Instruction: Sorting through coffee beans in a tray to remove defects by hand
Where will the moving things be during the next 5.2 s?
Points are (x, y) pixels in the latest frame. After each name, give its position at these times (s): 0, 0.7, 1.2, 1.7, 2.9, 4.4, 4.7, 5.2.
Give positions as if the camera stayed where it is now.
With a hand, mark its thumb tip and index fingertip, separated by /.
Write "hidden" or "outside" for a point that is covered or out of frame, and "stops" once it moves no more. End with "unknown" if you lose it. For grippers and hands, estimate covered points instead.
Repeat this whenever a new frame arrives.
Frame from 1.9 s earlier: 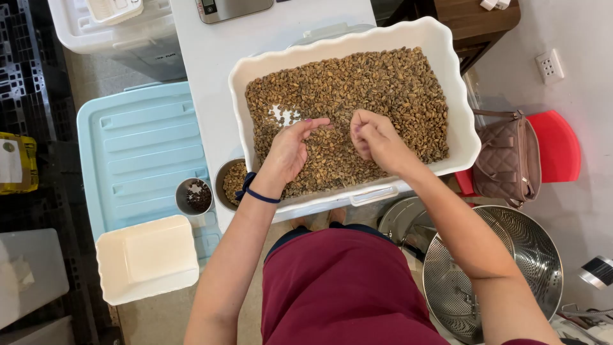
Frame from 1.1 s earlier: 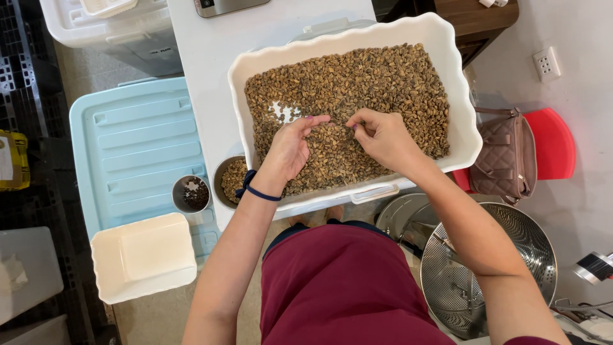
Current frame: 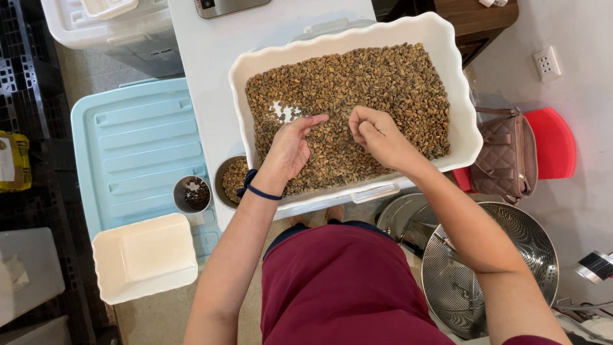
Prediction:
left hand: (315, 117)/(320, 114) (314, 116)/(319, 115) (313, 116)/(326, 110) (314, 115)/(322, 112) (311, 120)/(324, 116) (309, 120)/(321, 118) (310, 117)/(325, 115) (301, 102)/(318, 101)
right hand: (364, 129)/(352, 136) (355, 139)/(345, 141) (344, 150)/(334, 153) (324, 160)/(318, 155) (331, 142)/(329, 141) (338, 136)/(335, 135) (344, 129)/(344, 132) (327, 194)/(326, 214)

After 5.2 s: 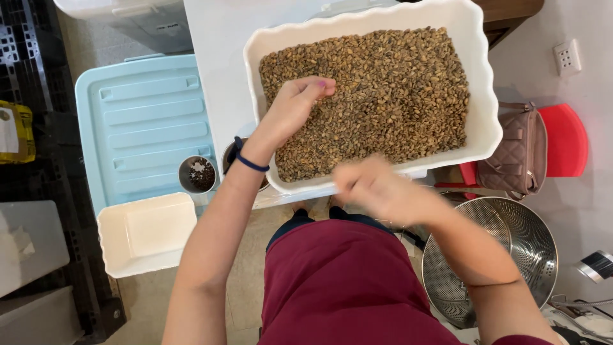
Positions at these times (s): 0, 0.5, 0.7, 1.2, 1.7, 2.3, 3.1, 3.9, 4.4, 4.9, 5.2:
left hand: (321, 84)/(338, 84) (315, 94)/(329, 87) (314, 92)/(324, 80) (335, 68)/(324, 46) (341, 73)/(343, 72) (332, 86)/(343, 85) (333, 87)/(344, 82) (330, 91)/(342, 87) (329, 91)/(342, 88) (327, 92)/(339, 88) (326, 91)/(337, 89)
right hand: (345, 181)/(342, 202) (237, 171)/(226, 168) (232, 181)/(224, 178) (249, 220)/(237, 213) (317, 225)/(304, 221) (380, 104)/(370, 102) (375, 105)/(367, 102) (383, 102)/(371, 102) (359, 133)/(348, 126) (360, 124)/(357, 125) (386, 112)/(379, 120)

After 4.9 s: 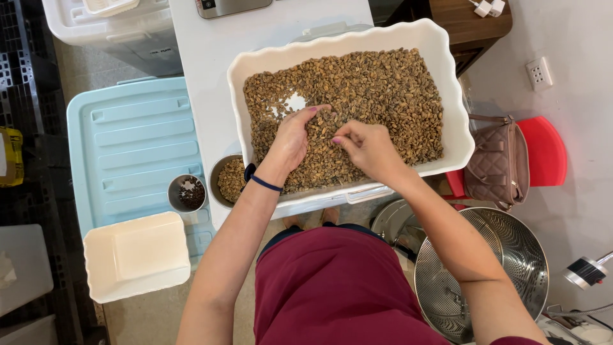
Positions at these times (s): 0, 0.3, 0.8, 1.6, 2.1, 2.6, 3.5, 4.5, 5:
right hand: (338, 139)/(335, 140) (362, 127)/(356, 134) (326, 148)/(321, 146) (340, 147)/(330, 140) (341, 140)/(339, 144) (320, 147)/(312, 146) (324, 158)/(316, 162) (362, 140)/(350, 147) (360, 124)/(348, 119)

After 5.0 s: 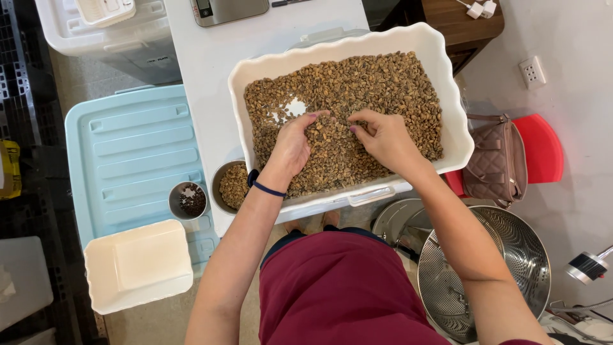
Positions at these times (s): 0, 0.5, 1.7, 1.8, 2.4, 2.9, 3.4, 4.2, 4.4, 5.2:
right hand: (360, 129)/(349, 124) (354, 127)/(346, 128) (369, 102)/(364, 111) (375, 110)/(368, 120) (342, 158)/(330, 158) (358, 131)/(350, 126) (354, 134)/(346, 133) (353, 130)/(348, 129) (353, 140)/(347, 138) (347, 133)/(339, 130)

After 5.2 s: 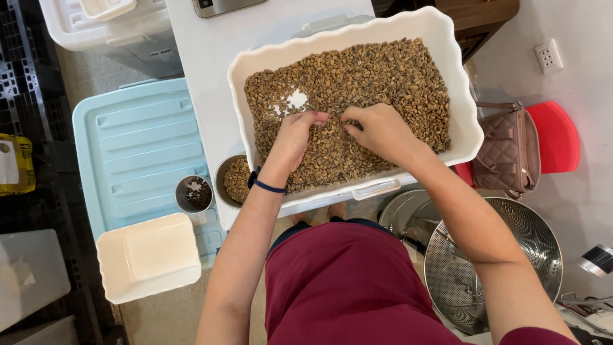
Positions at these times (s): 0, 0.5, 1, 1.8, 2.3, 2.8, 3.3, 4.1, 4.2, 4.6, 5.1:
pile of brown coffee beans: (345, 107) (346, 108) (346, 109) (341, 111) (340, 111) (335, 119) (335, 122) (354, 123) (354, 119) (361, 109) (366, 111)
left hand: (315, 114)/(329, 115) (318, 113)/(332, 113) (316, 112)/(329, 111) (322, 113)/(333, 106) (311, 127)/(322, 108) (270, 134)/(282, 118) (274, 140)/(284, 129) (330, 90)/(325, 66) (334, 86)/(330, 67) (346, 78)/(353, 77) (350, 93)/(367, 97)
right hand: (349, 126)/(341, 123) (338, 148)/(328, 149) (332, 148)/(327, 147) (354, 137)/(342, 145) (350, 134)/(335, 145) (272, 199)/(266, 219) (195, 214)/(209, 215) (254, 266)/(246, 259) (276, 260)/(270, 255) (388, 157)/(372, 151) (376, 139)/(375, 116)

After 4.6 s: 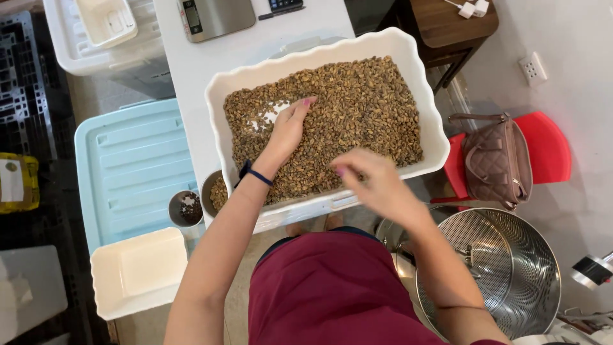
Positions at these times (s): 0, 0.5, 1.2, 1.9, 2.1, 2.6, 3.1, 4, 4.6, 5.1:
pile of brown coffee beans: (324, 127) (326, 128) (316, 128) (312, 128) (313, 128) (314, 127) (316, 127) (316, 127) (311, 127) (309, 128)
left hand: (306, 98)/(316, 97) (305, 113)/(326, 116) (297, 113)/(316, 115) (295, 116)/(315, 115) (296, 116)/(314, 115) (295, 117)/(312, 115) (295, 118)/(309, 114) (293, 119)/(308, 115) (287, 117)/(305, 118) (285, 119)/(305, 118)
right hand: (343, 172)/(328, 166) (339, 155)/(336, 133) (303, 141)/(300, 137) (341, 125)/(329, 123) (357, 130)/(336, 130) (348, 145)/(336, 144) (352, 152)/(345, 148) (346, 150)/(341, 154) (301, 160)/(292, 154) (306, 150)/(296, 150)

